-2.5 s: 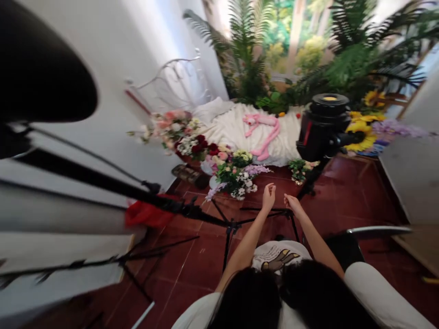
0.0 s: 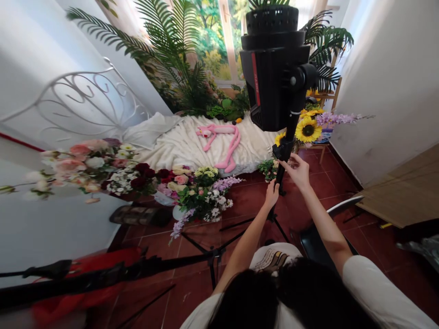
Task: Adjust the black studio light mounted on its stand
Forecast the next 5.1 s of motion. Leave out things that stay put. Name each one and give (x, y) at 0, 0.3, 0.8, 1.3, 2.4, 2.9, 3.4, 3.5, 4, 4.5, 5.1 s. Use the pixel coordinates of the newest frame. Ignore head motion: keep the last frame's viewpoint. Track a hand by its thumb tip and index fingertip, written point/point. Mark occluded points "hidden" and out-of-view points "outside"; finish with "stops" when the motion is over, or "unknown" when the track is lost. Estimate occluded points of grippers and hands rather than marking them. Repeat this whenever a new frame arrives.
left hand: (277, 184)/(276, 179) (278, 184)/(278, 179) (278, 184)/(278, 180) (278, 184)/(278, 179) (171, 248)/(177, 239) (133, 287)/(131, 280) (135, 281)/(130, 275) (134, 281)/(130, 274) (132, 283)/(129, 274) (131, 281)/(128, 273) (131, 275)/(133, 267)
right hand: (282, 162)/(284, 157) (285, 190)/(287, 192) (285, 189)/(282, 198) (283, 195)/(289, 196) (185, 233)/(186, 233) unknown

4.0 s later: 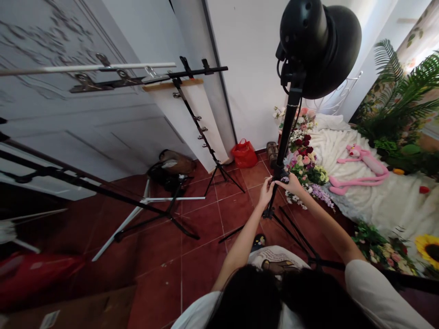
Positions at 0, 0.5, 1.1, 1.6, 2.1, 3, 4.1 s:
black lamp with dome reflector, on stand: (318, 48) (339, 14) hidden hidden hidden hidden hidden
left hand: (274, 182)/(274, 177) (274, 181)/(275, 176) (275, 179)/(276, 176) (275, 179)/(275, 176) (275, 179)/(276, 176) (353, 232)/(350, 231) (402, 279)/(401, 277)
right hand: (277, 182)/(280, 177) (276, 163)/(279, 162) (289, 159)/(283, 156) (284, 173)/(285, 179) unknown

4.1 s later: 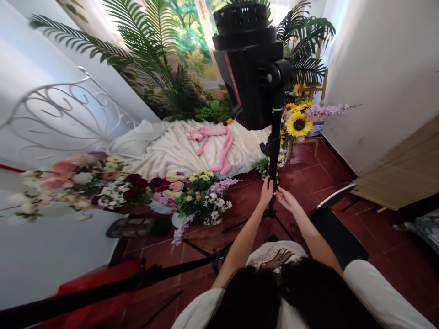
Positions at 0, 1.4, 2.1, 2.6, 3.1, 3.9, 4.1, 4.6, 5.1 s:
black LED studio light with red stripe, on stand: (251, 66) (267, 130) (267, 130) (267, 130) (244, 171) stops
left hand: (272, 180)/(273, 177) (274, 183)/(272, 177) (274, 182)/(274, 180) (274, 182)/(274, 179) (234, 204)/(235, 201) (131, 303)/(138, 291) (125, 294)/(123, 285) (127, 289)/(129, 278) (125, 289)/(128, 278)
right hand: (278, 188)/(277, 190) (272, 176)/(273, 167) (278, 191)/(280, 194) (281, 186)/(278, 201) (243, 208)/(247, 214) (118, 267)/(139, 261) (124, 271)/(142, 262) (134, 268)/(143, 262) (141, 272)/(129, 267)

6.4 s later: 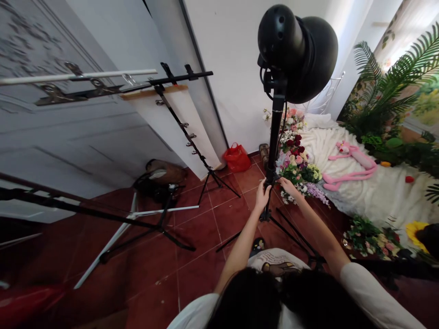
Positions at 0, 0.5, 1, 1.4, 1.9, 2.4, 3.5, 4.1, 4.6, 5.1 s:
black LED studio light with red stripe, on stand: (429, 240) (429, 240) (429, 240) (429, 240) outside outside outside outside outside outside
black lamp with dome reflector, on stand: (296, 55) (298, 53) (296, 54) (275, 56) stops
left hand: (270, 186)/(267, 179) (270, 186)/(267, 179) (269, 188)/(266, 183) (301, 201)/(298, 200) (391, 268)/(390, 262) (398, 274)/(390, 269) (391, 268)/(394, 263) stops

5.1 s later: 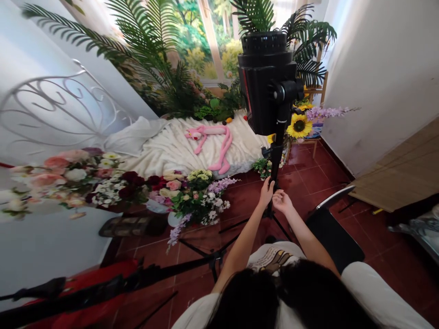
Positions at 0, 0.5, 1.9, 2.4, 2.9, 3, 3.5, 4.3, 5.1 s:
black LED studio light with red stripe, on stand: (268, 83) (278, 79) stops
left hand: (273, 181)/(273, 176) (241, 193)/(242, 188) (136, 288)/(127, 287) (135, 288)/(126, 288) (133, 291)/(125, 289) (133, 290)/(124, 289) (123, 288)/(128, 277) (125, 288)/(129, 276) (195, 240)/(196, 237)
right hand: (278, 192)/(283, 192) (249, 196)/(251, 196) (140, 262)/(141, 259) (146, 260)/(136, 260) (127, 291)/(129, 283) (123, 293)/(123, 285) (32, 316)/(33, 304) (119, 271)/(129, 258) (193, 226)/(201, 224)

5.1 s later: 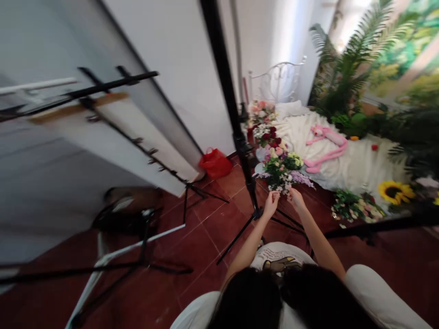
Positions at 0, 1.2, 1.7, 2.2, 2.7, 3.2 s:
black LED studio light with red stripe, on stand: (427, 160) outside outside outside outside outside
left hand: (279, 195)/(279, 194) (373, 228)/(375, 226) (373, 228)/(372, 223) (372, 228)/(373, 223) (372, 235)/(372, 225) (376, 236)/(375, 228)
right hand: (287, 187)/(290, 191) (374, 244)/(376, 251) (372, 240)/(365, 243) (431, 213)/outside (383, 222)/(396, 218) (373, 245)/(381, 252)

